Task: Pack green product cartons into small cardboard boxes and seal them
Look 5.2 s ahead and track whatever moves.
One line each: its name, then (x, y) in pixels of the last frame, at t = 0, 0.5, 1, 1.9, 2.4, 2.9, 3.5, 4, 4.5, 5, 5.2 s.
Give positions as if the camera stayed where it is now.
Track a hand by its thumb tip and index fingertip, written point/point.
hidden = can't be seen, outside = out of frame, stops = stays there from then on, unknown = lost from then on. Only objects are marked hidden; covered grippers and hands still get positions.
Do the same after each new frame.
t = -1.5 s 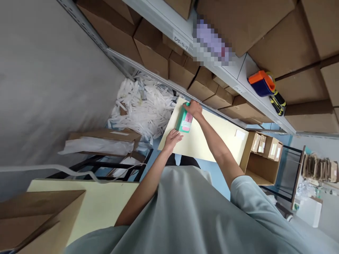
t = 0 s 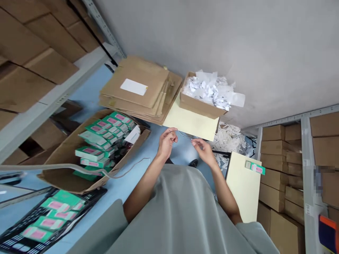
small cardboard box: (135, 83) (135, 83) (132, 83) (177, 81) (246, 181) (266, 222) (272, 225) (272, 220) (272, 224) (271, 223) (270, 218)
left hand: (175, 136)/(176, 131) (102, 118)/(106, 112) (127, 101)/(124, 102) (154, 99)/(158, 96) (238, 169)/(231, 160) (263, 201)/(265, 194) (270, 205)/(268, 202) (264, 204)/(263, 202) (266, 215)/(269, 203) (264, 208)/(262, 204) (260, 201)/(260, 199)
right hand: (192, 142)/(190, 142) (136, 110)/(137, 110) (142, 106)/(144, 107) (194, 128)/(198, 129) (266, 215)/(265, 211) (257, 249)/(256, 245) (259, 244)/(251, 244) (263, 235)/(262, 231) (265, 237)/(257, 231) (263, 233)/(260, 232) (262, 230)/(261, 231)

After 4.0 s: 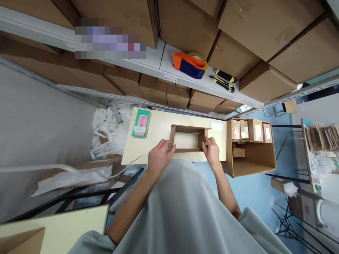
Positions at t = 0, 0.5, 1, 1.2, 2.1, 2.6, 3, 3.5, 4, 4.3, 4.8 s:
small cardboard box: (189, 139) (190, 139) (189, 138) (186, 138) (182, 138) stops
orange and blue tape dispenser: (190, 65) (190, 65) (190, 65) (190, 65) (190, 65) (185, 61) (184, 92) (179, 132) (174, 150) (176, 152) (189, 146)
left hand: (175, 145)/(173, 146) (186, 144)/(175, 132) (181, 138)/(179, 136) (177, 137)/(176, 135) (175, 129)/(175, 127) (183, 81)/(187, 78) (173, 119)/(174, 115) (170, 151)/(172, 148) (162, 141)/(160, 140) (163, 144)/(163, 145) (156, 141)/(156, 143)
right hand: (204, 142)/(203, 137) (206, 137)/(204, 137) (203, 137)/(204, 135) (201, 138)/(203, 136) (195, 125)/(195, 119) (188, 73)/(190, 62) (178, 97)/(180, 90) (171, 145)/(175, 135) (174, 161)/(178, 148) (178, 162)/(181, 153) (190, 151)/(196, 150)

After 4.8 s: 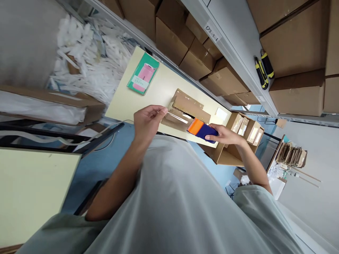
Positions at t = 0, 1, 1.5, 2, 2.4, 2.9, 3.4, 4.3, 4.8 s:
orange and blue tape dispenser: (203, 131) (194, 118) (195, 118) (228, 134) (218, 131) (212, 128) (240, 71) (239, 37) (239, 37)
left hand: (167, 110)/(164, 111) (168, 106)/(167, 107) (173, 106)/(172, 105) (171, 106)/(170, 105) (170, 106)/(169, 105) (172, 107)/(169, 103) (246, 88)/(255, 81) (170, 104)/(167, 94) (190, 117)/(172, 102)
right hand: (204, 137)/(207, 136) (193, 122)/(198, 121) (190, 122)/(201, 124) (230, 141)/(230, 140) (214, 135)/(220, 137) (209, 131)/(210, 130) (242, 87)/(242, 81) (222, 103)/(229, 92) (195, 117)/(205, 120)

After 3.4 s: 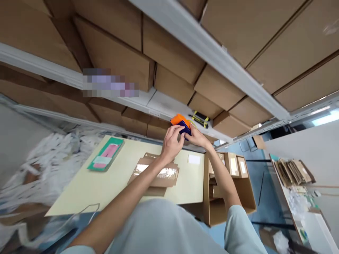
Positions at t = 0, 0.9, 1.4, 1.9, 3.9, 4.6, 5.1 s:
orange and blue tape dispenser: (181, 125) (173, 111) stops
left hand: (182, 134)/(185, 128) (132, 171)/(130, 163) (159, 175)/(138, 168) (144, 172)/(138, 168) (129, 176)/(130, 174) (133, 185)/(135, 175) (129, 186)/(132, 177)
right hand: (184, 134)/(184, 130) (178, 149)/(182, 140) (164, 173)/(179, 172) (176, 173)/(180, 171) (182, 179)/(182, 177) (171, 183)/(175, 179) (175, 181)/(174, 183)

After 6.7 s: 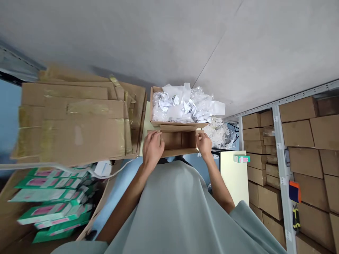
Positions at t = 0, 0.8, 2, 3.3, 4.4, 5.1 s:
small cardboard box: (178, 140) (177, 141) (177, 141) (177, 141) (176, 142) (215, 161)
crumpled white packing paper: hidden (179, 103) (172, 144) (172, 144) (175, 141) (210, 159)
left hand: (161, 139)/(163, 132) (175, 104)/(176, 98) (162, 117)/(163, 111) (170, 127)/(172, 123) (158, 146)/(153, 138) (202, 153)/(201, 144)
right hand: (196, 135)/(196, 135) (184, 109)/(184, 103) (167, 100)/(163, 95) (183, 109)/(186, 106) (200, 143)/(204, 140) (232, 174)/(230, 177)

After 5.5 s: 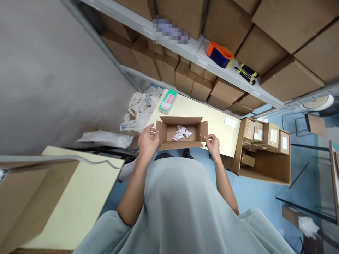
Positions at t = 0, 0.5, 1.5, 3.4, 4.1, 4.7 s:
green product carton: (168, 102) (168, 102) (168, 102) (168, 89) (196, 123) (194, 125)
small cardboard box: (182, 133) (192, 122) stops
crumpled white packing paper: (182, 133) (191, 124) (192, 126) (186, 116) hidden hidden
left hand: (157, 131)/(155, 124) (173, 115)/(173, 110) (192, 133)/(191, 127) (167, 104)/(160, 94) (185, 126)/(192, 119) (186, 128)/(189, 122)
right hand: (204, 135)/(207, 139) (211, 128)/(213, 134) (194, 131)/(196, 127) (200, 117)/(202, 115) (206, 129)/(204, 121) (203, 127)/(201, 124)

